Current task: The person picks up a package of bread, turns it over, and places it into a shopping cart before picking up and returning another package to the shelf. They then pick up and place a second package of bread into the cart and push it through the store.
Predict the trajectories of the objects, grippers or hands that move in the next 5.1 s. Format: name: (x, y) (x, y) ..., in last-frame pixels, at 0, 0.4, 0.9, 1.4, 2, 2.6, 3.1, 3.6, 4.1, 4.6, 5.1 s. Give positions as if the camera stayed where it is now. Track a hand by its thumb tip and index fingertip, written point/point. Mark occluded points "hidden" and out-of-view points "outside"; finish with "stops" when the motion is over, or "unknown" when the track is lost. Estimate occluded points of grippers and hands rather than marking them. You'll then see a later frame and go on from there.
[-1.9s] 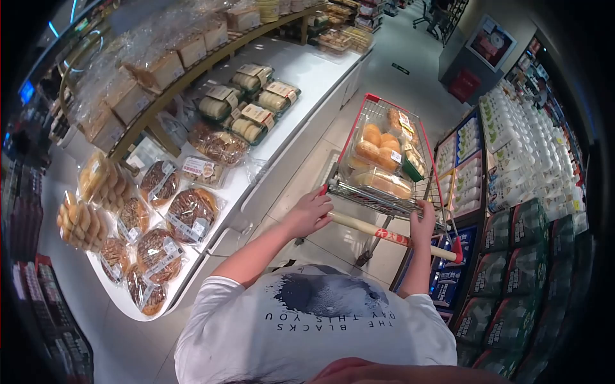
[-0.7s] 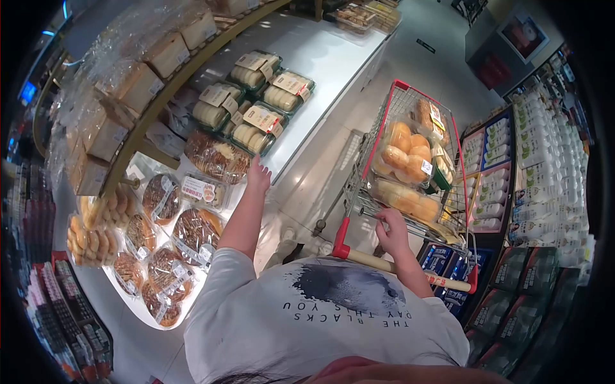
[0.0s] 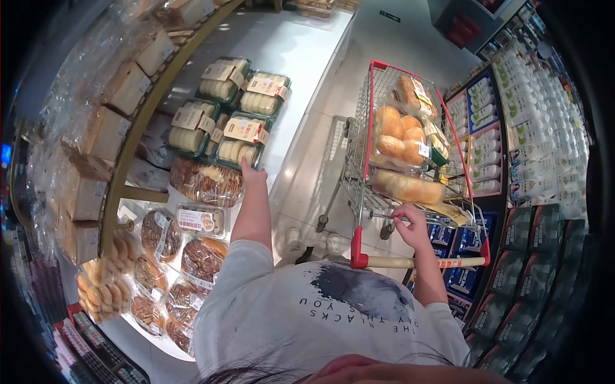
green tray of white yam bread: (242, 141) (245, 143) (277, 143) (287, 188) (315, 211) (310, 205) (406, 237) (392, 173) (465, 179) (456, 180) (445, 191)
left hand: (240, 155)/(246, 161) (242, 150)/(242, 156) (246, 187)/(251, 176) (260, 270)/(232, 254) (289, 312)/(239, 250) (300, 295)/(242, 236) (405, 335)/(439, 324) (345, 196)/(339, 176) (330, 201)/(338, 200) (307, 233)/(317, 230) (292, 245)/(301, 242)
right hand: (396, 219)/(396, 216) (393, 215)/(394, 211) (380, 198)/(376, 178) (363, 219)/(340, 172) (400, 241)/(386, 192) (394, 229)/(362, 197) (418, 199)/(380, 195) (443, 177)/(429, 171) (485, 186)/(474, 181) (479, 184)/(464, 185) (475, 184)/(469, 185)

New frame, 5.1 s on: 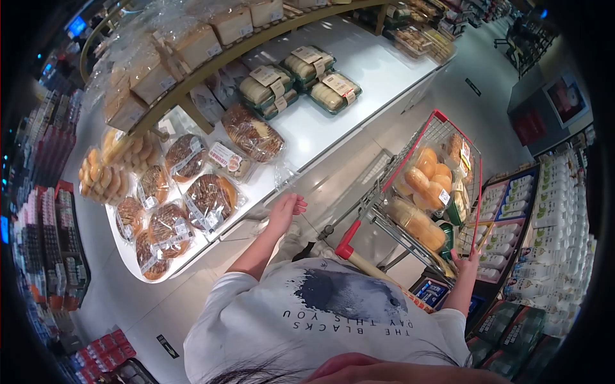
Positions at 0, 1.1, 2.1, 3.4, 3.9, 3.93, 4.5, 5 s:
green tray of white yam bread: (444, 240) (448, 228) stops
green tray of white yam bread: (265, 86) (261, 79) (255, 90) (306, 165) (312, 164) (313, 164) (300, 187) (309, 175)
left hand: (293, 194)/(301, 199) (252, 88)/(249, 99) (234, 100)/(237, 108) (252, 233)/(229, 198) (249, 237)/(211, 172) (250, 236)/(210, 172) (257, 237)/(245, 188) (246, 235)/(219, 174)
right hand: (474, 245)/(468, 245) (484, 242)/(479, 243) (477, 206)/(477, 205) (336, 224)/(343, 178) (339, 225)/(352, 171) (340, 225)/(353, 172) (326, 244)/(336, 169) (338, 236)/(346, 184)

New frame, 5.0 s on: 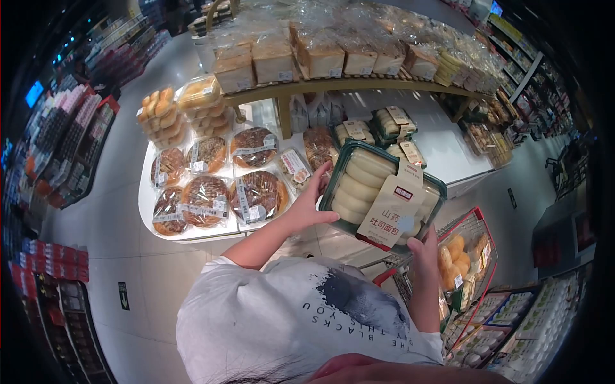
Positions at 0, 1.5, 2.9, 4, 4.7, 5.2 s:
metal shopping cart with red trim: (450, 272) (450, 272) (441, 270) (442, 267) (462, 260) (475, 243)
green tray of white yam bread: (382, 198) (465, 255) (461, 296) (472, 242) stops
left hand: (338, 216)/(327, 163) (428, 250)/(450, 214) (401, 260)/(413, 257) (399, 256)/(410, 255) (424, 260)/(433, 261) (454, 246)/(459, 242)
right hand: (407, 240)/(415, 210) (472, 292)/(478, 274) (466, 297)/(456, 299) (454, 338)/(458, 341) (472, 310)/(476, 309) (493, 287)/(494, 287)

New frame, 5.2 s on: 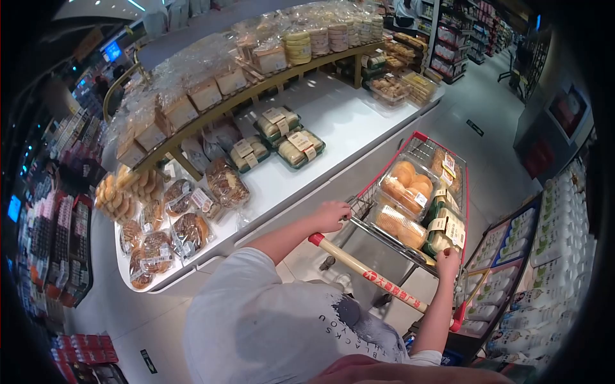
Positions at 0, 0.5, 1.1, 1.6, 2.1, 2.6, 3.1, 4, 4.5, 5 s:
metal shopping cart with red trim: (415, 206) (431, 164) (459, 146) (478, 127) (481, 108) (494, 102) (501, 94) (497, 81) (499, 76) (490, 69)
left hand: (339, 226)/(347, 219) (374, 181)/(380, 177) (416, 155)/(421, 152) (442, 136)/(446, 134) (454, 115)/(458, 115) (470, 104)/(473, 104) (479, 97)/(481, 97) (489, 94)/(488, 91) (493, 89)/(492, 88) (491, 82)/(490, 81)
right hand: (442, 253)/(445, 253) (480, 218)/(484, 223) (496, 187)/(501, 189) (507, 164)/(511, 165) (509, 143)/(513, 145) (513, 131)/(514, 133) (515, 119)/(517, 121) (514, 100)/(515, 101) (513, 91)/(513, 92) (505, 81)/(505, 81)

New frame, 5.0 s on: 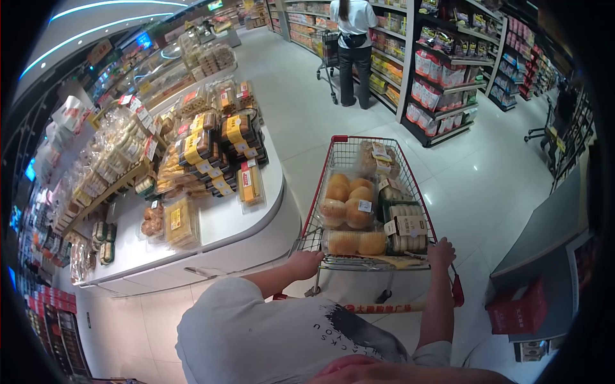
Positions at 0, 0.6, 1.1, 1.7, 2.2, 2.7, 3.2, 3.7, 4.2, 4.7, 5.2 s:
metal shopping cart with red trim: (367, 211) (393, 167) (380, 135) (348, 104) (339, 81) (328, 67) (308, 60) (299, 54) (297, 48) (286, 46) (275, 46)
left hand: (313, 265)/(318, 259) (359, 225)/(359, 218) (360, 183)/(360, 180) (338, 140)/(338, 139) (328, 110)/(328, 109) (320, 91)/(321, 91) (305, 80)/(305, 80) (297, 72)/(297, 72) (294, 64)/(294, 64) (285, 60)/(284, 61) (276, 60)/(275, 60)
right hand: (434, 246)/(442, 245) (443, 183)/(446, 180) (427, 142)/(429, 140) (397, 109)/(400, 106) (377, 84)/(380, 83) (361, 69)/(363, 68) (343, 59)/(346, 58) (330, 52)/(333, 51) (323, 47)/(325, 46) (311, 43)/(313, 42) (302, 37)/(303, 35)

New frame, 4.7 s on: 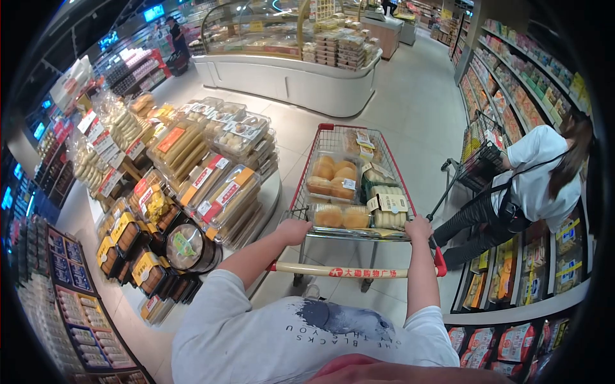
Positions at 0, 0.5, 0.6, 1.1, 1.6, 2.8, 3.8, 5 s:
metal shopping cart with red trim: (353, 190) (344, 161) (345, 161) (351, 149) (367, 139) (350, 110) (355, 88) (343, 77)
left hand: (302, 234)/(306, 229) (302, 206)/(307, 199) (302, 205)/(307, 198) (307, 191)/(311, 187) (322, 181)/(325, 175) (323, 144)/(324, 141) (338, 119)/(338, 116) (329, 101)/(328, 100)
right hand: (408, 225)/(418, 220) (413, 185)/(421, 182) (411, 185)/(417, 182) (396, 168)/(401, 166) (396, 159)/(398, 156) (400, 125)/(402, 125) (389, 94)/(391, 94) (382, 84)/(386, 83)

